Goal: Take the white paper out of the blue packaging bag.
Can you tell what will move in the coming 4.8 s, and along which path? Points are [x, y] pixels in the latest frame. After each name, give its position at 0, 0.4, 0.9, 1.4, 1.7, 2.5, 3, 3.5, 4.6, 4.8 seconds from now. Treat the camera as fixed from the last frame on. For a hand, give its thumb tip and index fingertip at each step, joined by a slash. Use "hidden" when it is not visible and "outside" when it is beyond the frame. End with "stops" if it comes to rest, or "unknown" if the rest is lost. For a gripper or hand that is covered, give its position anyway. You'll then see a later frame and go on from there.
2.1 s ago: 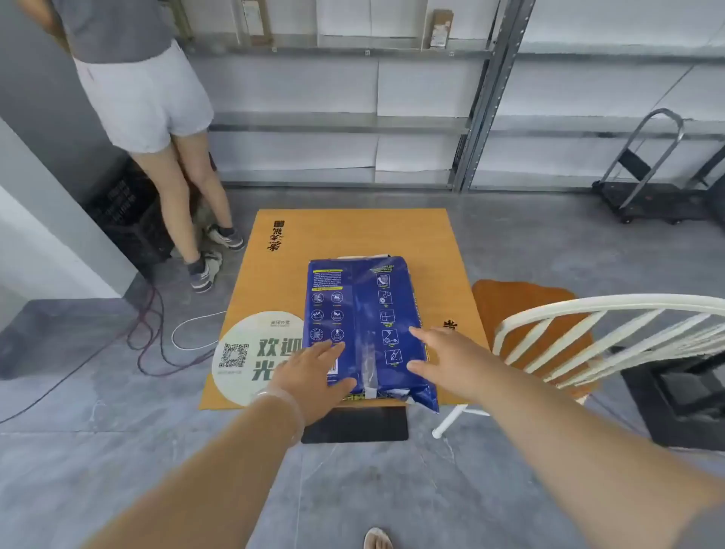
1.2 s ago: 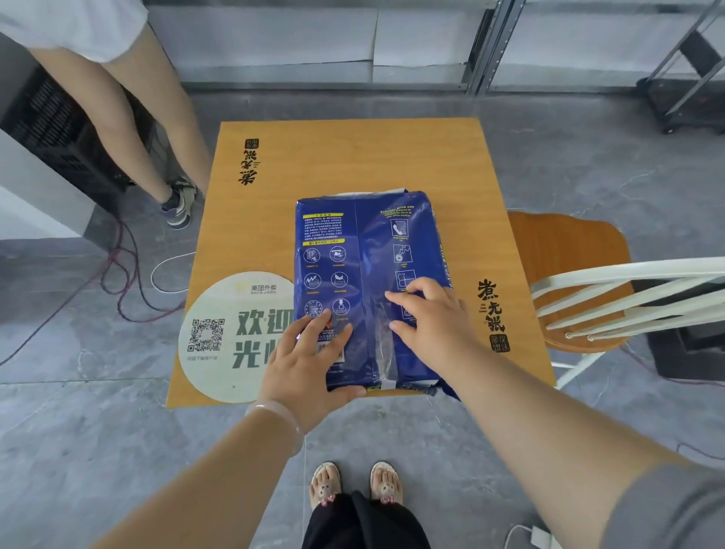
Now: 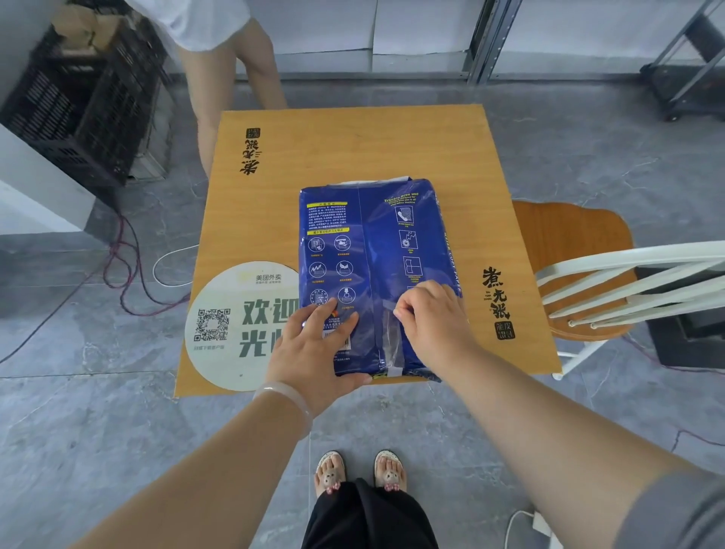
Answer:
left hand: [369, 372]/[351, 308] [370, 371]/[350, 307] [370, 373]/[352, 308] [373, 392]/[354, 308] [367, 380]/[352, 308] [381, 384]/[365, 309] [362, 354]/[359, 310] [316, 339]/[346, 325] [309, 376]/[328, 356] [308, 383]/[329, 383]
right hand: [396, 306]/[400, 310] [397, 330]/[404, 297] [396, 347]/[400, 352] [413, 485]/[410, 481] [409, 454]/[386, 430] [392, 383]/[392, 315] [410, 355]/[403, 318] [491, 308]/[444, 262] [482, 378]/[461, 351] [477, 364]/[461, 339]

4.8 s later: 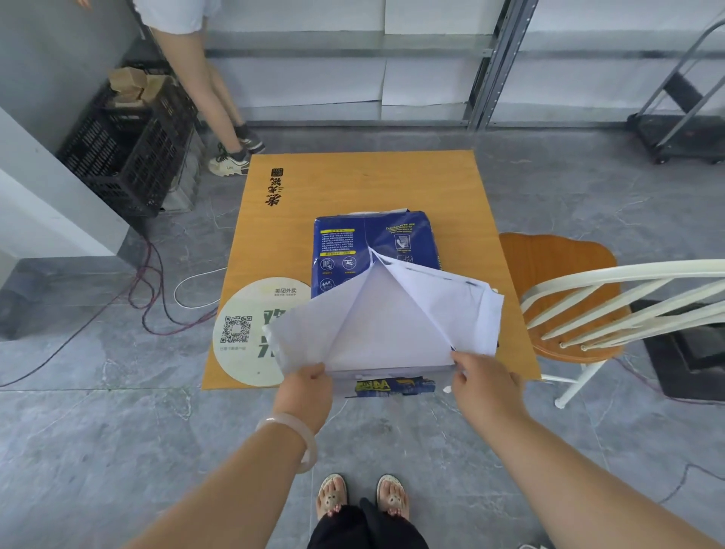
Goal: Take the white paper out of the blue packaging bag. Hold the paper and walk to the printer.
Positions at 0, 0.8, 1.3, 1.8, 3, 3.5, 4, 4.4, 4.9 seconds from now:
stack of white paper: [387, 325] [387, 327] [387, 333] [390, 342] [399, 380] outside outside hidden hidden
left hand: [318, 376]/[336, 376] [314, 382]/[322, 377] [327, 370]/[322, 368] [328, 368]/[322, 370] [326, 401]/[335, 409] outside outside unknown
right hand: [463, 365]/[451, 344] [451, 366]/[455, 363] [453, 368]/[456, 364] [445, 362]/[443, 364] [459, 396]/[453, 389] outside/[476, 535] outside unknown

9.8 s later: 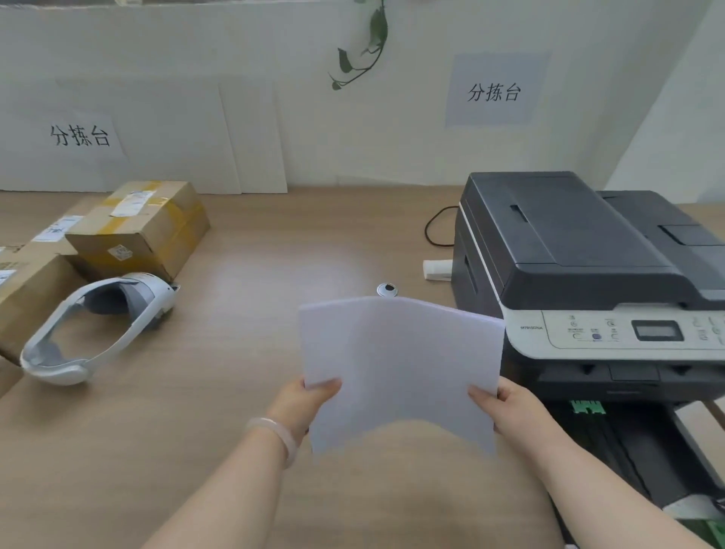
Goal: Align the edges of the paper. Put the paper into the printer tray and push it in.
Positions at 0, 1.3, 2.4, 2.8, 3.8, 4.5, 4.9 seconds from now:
stack of white paper: [402, 364] [337, 291] [413, 349] [413, 362] [448, 323] outside outside
left hand: [344, 384]/[344, 381] [304, 336]/[306, 331] [373, 367]/[381, 372] [378, 384]/[381, 393] [399, 333]/[403, 326] outside outside
right hand: [467, 388]/[457, 382] [419, 308]/[419, 295] [448, 366]/[436, 359] [438, 398]/[431, 398] [515, 312]/[502, 315] outside outside

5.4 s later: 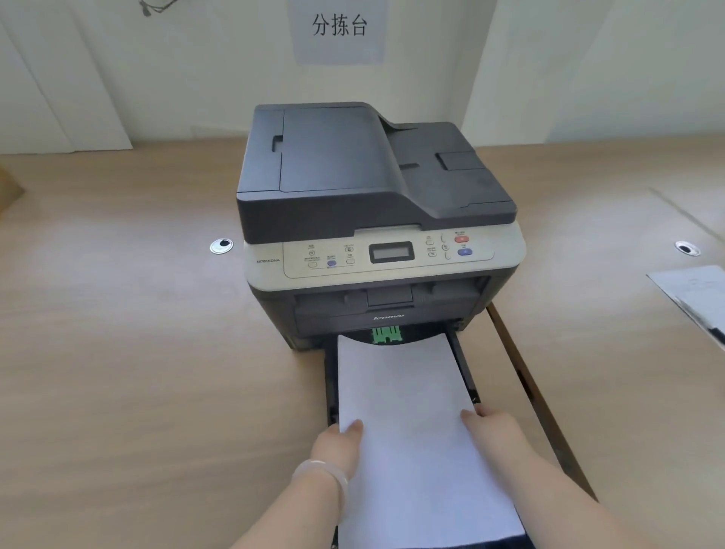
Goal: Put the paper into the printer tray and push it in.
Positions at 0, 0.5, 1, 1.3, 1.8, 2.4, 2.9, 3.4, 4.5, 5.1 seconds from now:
stack of white paper: [410, 436] [416, 428] [413, 418] stops
left hand: [355, 420]/[347, 426] [360, 416]/[350, 422] [360, 403]/[343, 411] [359, 401]/[345, 410] [357, 398]/[355, 407] [355, 404]/[353, 411] [357, 399]/[350, 401] [359, 387]/[342, 385] [354, 457]/[341, 428] [355, 466]/[346, 429]
right hand: [472, 420]/[467, 431] [473, 410]/[466, 415] [467, 394]/[464, 405] [457, 393]/[461, 398] [460, 388]/[453, 385] [462, 396]/[457, 400] [458, 388]/[457, 380] [454, 381]/[457, 373] [489, 440]/[482, 414] [487, 450]/[479, 421]

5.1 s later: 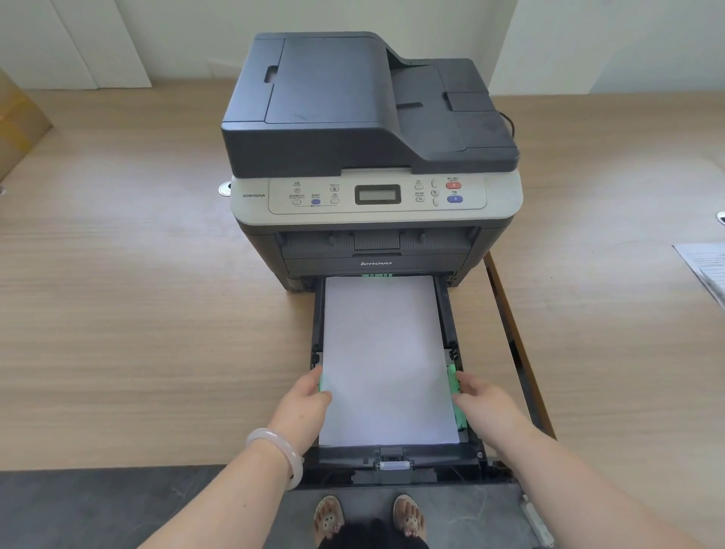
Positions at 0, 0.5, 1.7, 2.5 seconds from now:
stack of white paper: [385, 357] [385, 357] [377, 292] hidden
black printer paper tray: [387, 371] [387, 371] [381, 313] [382, 295]
left hand: [326, 394]/[324, 363] [318, 510]/[321, 398] [316, 363]/[284, 290] [319, 299]/[273, 259]
right hand: [455, 395]/[455, 370] [461, 483]/[459, 393] [442, 361]/[456, 294] [433, 292]/[473, 256]

